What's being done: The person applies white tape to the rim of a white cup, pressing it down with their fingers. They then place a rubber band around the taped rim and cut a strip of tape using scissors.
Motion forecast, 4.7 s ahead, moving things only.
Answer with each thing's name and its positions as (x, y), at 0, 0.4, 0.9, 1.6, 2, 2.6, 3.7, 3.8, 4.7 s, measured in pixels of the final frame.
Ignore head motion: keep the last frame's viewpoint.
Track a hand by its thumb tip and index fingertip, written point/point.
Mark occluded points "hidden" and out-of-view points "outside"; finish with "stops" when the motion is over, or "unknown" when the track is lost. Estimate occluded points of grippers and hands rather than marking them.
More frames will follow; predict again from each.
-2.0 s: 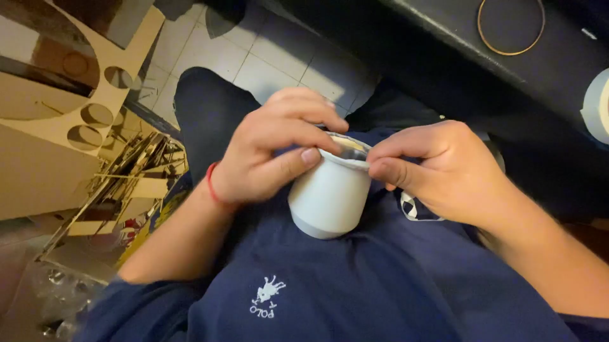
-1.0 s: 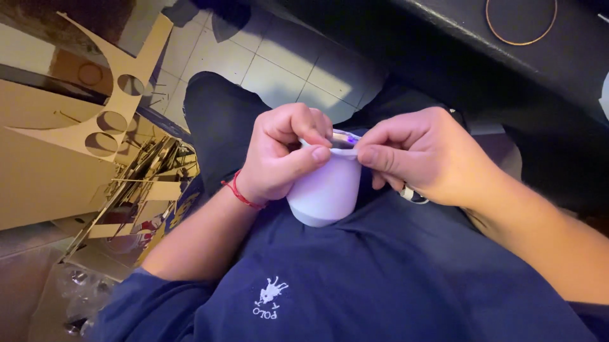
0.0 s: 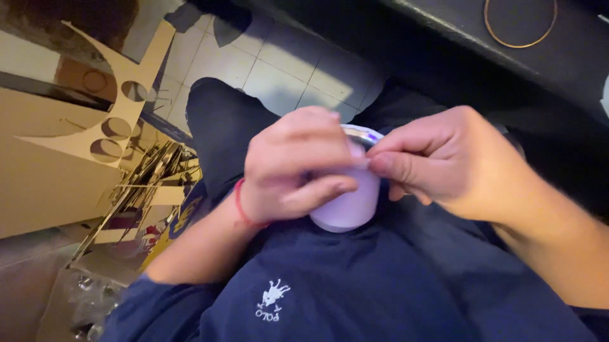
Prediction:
white cup: (346, 195) (341, 190) (339, 188) (332, 181) (323, 176) (322, 178) (325, 193) (325, 194) (303, 163)
white tape strip: (362, 162) (362, 151) (352, 166) (354, 156) (350, 149) (339, 153) hidden hidden hidden
white tape strip: (404, 191) (404, 187) (400, 192) (415, 176) (423, 168) hidden hidden hidden (383, 123)
left hand: (350, 186)/(359, 158) (344, 153)/(343, 153) (335, 164)/(334, 167) (327, 152)/(324, 161) (303, 145)/(304, 150) (310, 148)/(307, 155) (341, 169)/(346, 161) (344, 167)/(349, 159) (279, 125)/(292, 137)
right hand: (369, 161)/(366, 178) (384, 152)/(360, 143) (366, 167)/(366, 175) (372, 156)/(364, 149) (391, 134)/(391, 140) (352, 152)/(369, 160) (343, 169)/(356, 158) (347, 168)/(359, 160) (395, 105)/(357, 92)

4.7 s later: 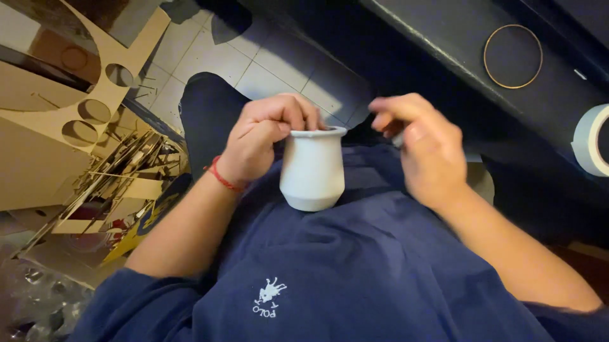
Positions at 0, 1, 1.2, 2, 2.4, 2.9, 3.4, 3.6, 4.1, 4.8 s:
white cup: (313, 169) (342, 193) (344, 190) (342, 186) (340, 177) (340, 176) (341, 180) (333, 178) (326, 167) (329, 169)
white tape strip: (398, 141) (396, 141) (388, 139) (389, 148) (398, 164) (396, 162) (401, 146) (405, 143) (370, 138) (370, 135)
left hand: (295, 129)/(305, 143) (372, 137)/(371, 143) (361, 137)/(365, 141) (363, 136)/(363, 145) (354, 146)/(373, 150) (373, 144)/(361, 151) (373, 142)/(361, 151) (366, 148)/(371, 96) (313, 140)/(368, 85) (308, 156)/(357, 117)
right hand: (414, 125)/(373, 108) (407, 148)/(442, 62) (414, 121)/(453, 46) (396, 144)/(394, 113) (415, 169)/(392, 163) (365, 184)/(381, 145) (384, 147)/(380, 153) (396, 144)/(395, 151) (370, 141)/(377, 145) (375, 137)/(384, 139)

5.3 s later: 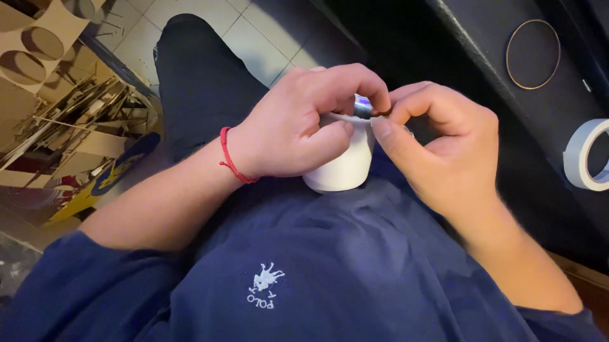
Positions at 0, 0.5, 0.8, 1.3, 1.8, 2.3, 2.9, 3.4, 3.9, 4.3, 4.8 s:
white cup: (343, 158) (341, 160) (344, 156) (345, 161) (342, 161) (340, 164) (345, 166) (339, 164) (334, 172) (337, 176) (343, 188)
white tape strip: (377, 119) (393, 124) (381, 123) (391, 123) (385, 127) (402, 143) (396, 137) (380, 130) (371, 136) (372, 145) (363, 156)
left hand: (344, 128)/(377, 109) (385, 122)/(380, 108) (371, 112)/(382, 104) (380, 125)/(375, 120) (368, 125)/(361, 126) (365, 130)/(337, 133) (365, 136)/(338, 141) (357, 132)/(330, 140) (332, 125)/(315, 133) (330, 133)/(308, 141) (329, 140)/(306, 147)
right hand: (378, 120)/(388, 132) (368, 121)/(387, 136) (386, 126)/(389, 136) (385, 123)/(393, 135) (404, 114)/(402, 143) (439, 112)/(419, 94) (397, 141)/(399, 133) (401, 121)/(395, 132) (395, 127)/(391, 138) (393, 136)/(389, 152) (385, 140)/(377, 150)

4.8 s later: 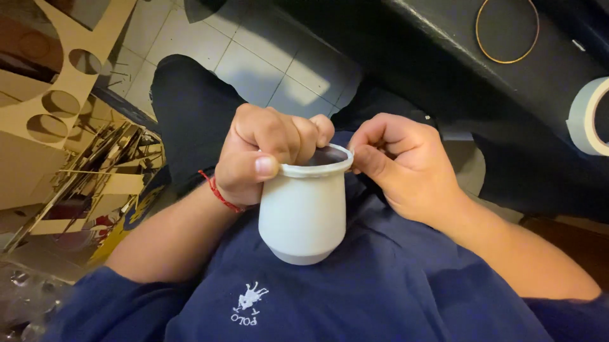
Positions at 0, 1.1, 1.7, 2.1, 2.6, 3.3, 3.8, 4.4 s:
white cup: (304, 207) (320, 248) (318, 252) (326, 236) (328, 240) (339, 255) (352, 266) (363, 268)
white tape strip: (328, 169) (340, 216) (339, 220) (348, 204) (347, 204) (350, 211) (364, 214) (379, 217)
left hand: (273, 167)/(269, 171) (284, 205)/(289, 203) (293, 213)/(288, 213) (322, 201)/(301, 204) (298, 165)/(324, 207) (312, 240)/(375, 166) (348, 214)/(357, 220) (363, 242)/(342, 229)
right hand: (352, 148)/(353, 157) (351, 197)/(358, 174) (381, 214)/(352, 202) (378, 202)/(363, 188) (367, 209)/(368, 196) (373, 216)/(368, 197) (385, 220)/(368, 216) (350, 210)/(392, 221)

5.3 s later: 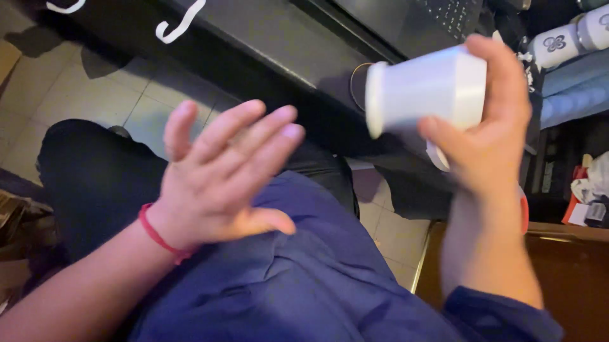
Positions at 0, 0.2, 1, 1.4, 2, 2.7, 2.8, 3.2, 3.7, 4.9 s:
white cup: (426, 93) (418, 72) (380, 77) (380, 78) (396, 72) (376, 72) (375, 71) (409, 52) (310, 99) (205, 196)
left hand: (296, 231)/(298, 132) (252, 182)/(248, 154) (217, 177)/(216, 181) (218, 175)/(217, 179) (219, 172)/(218, 172) (219, 171)/(217, 170) (217, 171)/(217, 171) (215, 172)/(215, 179) (253, 182)/(248, 128) (212, 197)/(195, 165)
right hand: (422, 125)/(462, 46) (408, 93)/(436, 26) (376, 94)/(389, 35) (382, 98)/(383, 39) (399, 89)/(408, 27) (375, 88)/(386, 28) (374, 87)/(387, 27) (412, 60)/(437, 3) (335, 132)/(360, 79) (198, 46)/(183, 50)

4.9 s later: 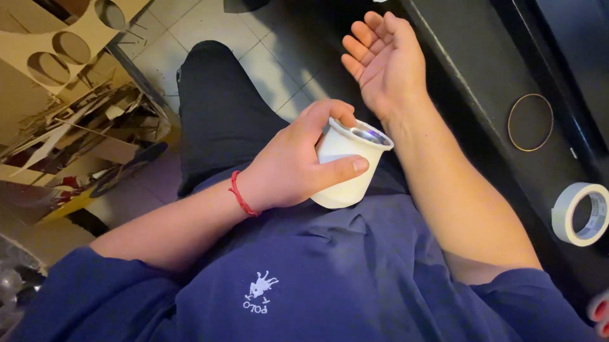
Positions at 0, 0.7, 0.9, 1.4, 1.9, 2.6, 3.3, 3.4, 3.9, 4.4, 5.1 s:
white cup: (349, 161) (349, 162) (350, 163) (361, 167) (356, 171) (349, 189) (357, 193) (362, 196) (362, 193) (354, 184) (355, 188)
white tape strip: hidden (380, 27) (399, 58) (440, 169) (406, 182) (394, 171) (420, 179) (430, 183) (397, 166) (387, 162) (373, 158)
left hand: (359, 166)/(350, 129) (369, 173)/(363, 142) (370, 176)/(346, 156) (368, 169)/(340, 166) (393, 208)/(375, 163) (378, 148)/(389, 153) (373, 157)/(395, 152) (384, 164)/(402, 153) (380, 162)/(401, 151) (359, 144)/(348, 160) (362, 151)/(339, 164)
right hand: (389, 17)/(368, 17) (379, 12)/(368, 10) (411, 16)/(397, 51) (439, 156)/(453, 175) (416, 180)/(413, 183) (401, 183)/(397, 195) (482, 166)/(458, 134) (440, 174)/(441, 114) (386, 173)/(392, 130) (387, 164)/(398, 167) (378, 159)/(397, 170)

